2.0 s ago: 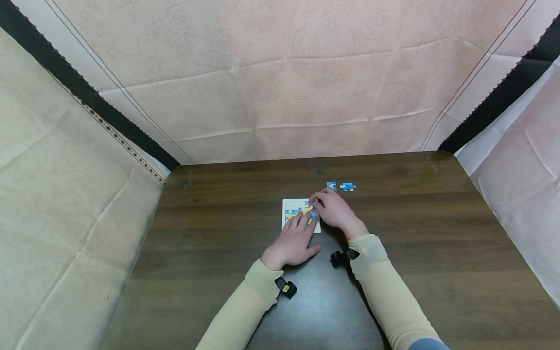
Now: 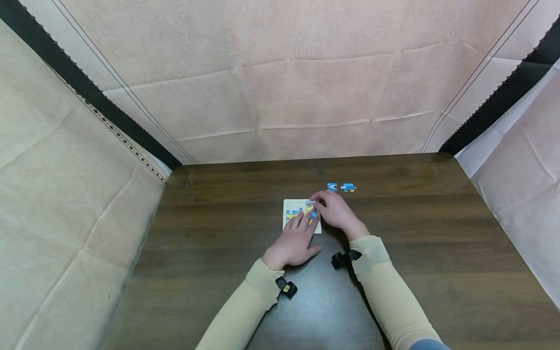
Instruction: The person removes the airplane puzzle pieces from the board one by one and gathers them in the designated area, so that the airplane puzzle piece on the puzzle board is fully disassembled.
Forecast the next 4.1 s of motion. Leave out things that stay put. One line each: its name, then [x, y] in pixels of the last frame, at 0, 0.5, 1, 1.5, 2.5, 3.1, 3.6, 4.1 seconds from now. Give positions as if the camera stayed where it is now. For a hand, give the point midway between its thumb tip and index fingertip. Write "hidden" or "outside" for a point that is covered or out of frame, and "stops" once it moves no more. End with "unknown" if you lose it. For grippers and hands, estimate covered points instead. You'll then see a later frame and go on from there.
blue and yellow corner puzzle piece: [311, 206] [310, 206] [311, 206] [311, 205] [312, 205] [314, 205] [347, 191] [368, 190]
right hand: [310, 202] [309, 204] [310, 206] [310, 206] [311, 207] [314, 203] [346, 190] [368, 187]

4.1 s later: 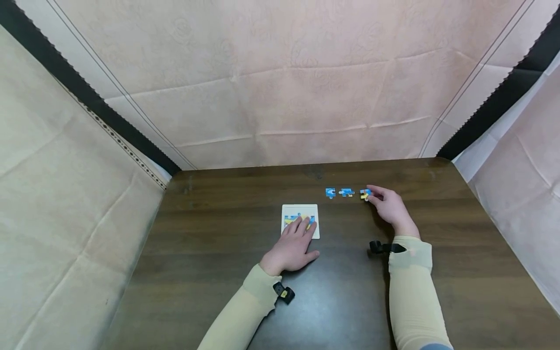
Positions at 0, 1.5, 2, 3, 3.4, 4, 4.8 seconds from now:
right hand: [366, 191] [363, 192] [363, 192] [355, 187] [318, 208] [313, 215] [313, 215]

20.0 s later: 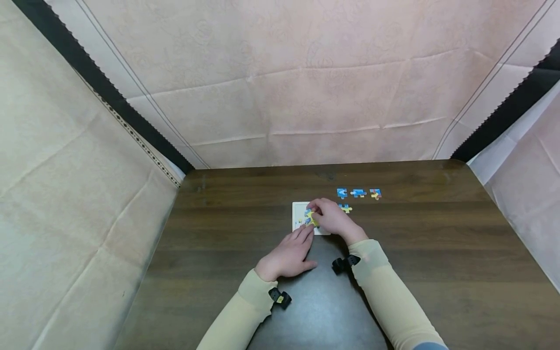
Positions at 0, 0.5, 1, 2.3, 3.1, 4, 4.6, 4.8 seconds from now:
yellow and blue multi-tab puzzle piece: [311, 216] [311, 215] [310, 214] [345, 211] [362, 210] stops
right hand: [308, 212] [308, 211] [307, 211] [344, 207] [362, 206] [359, 211] stops

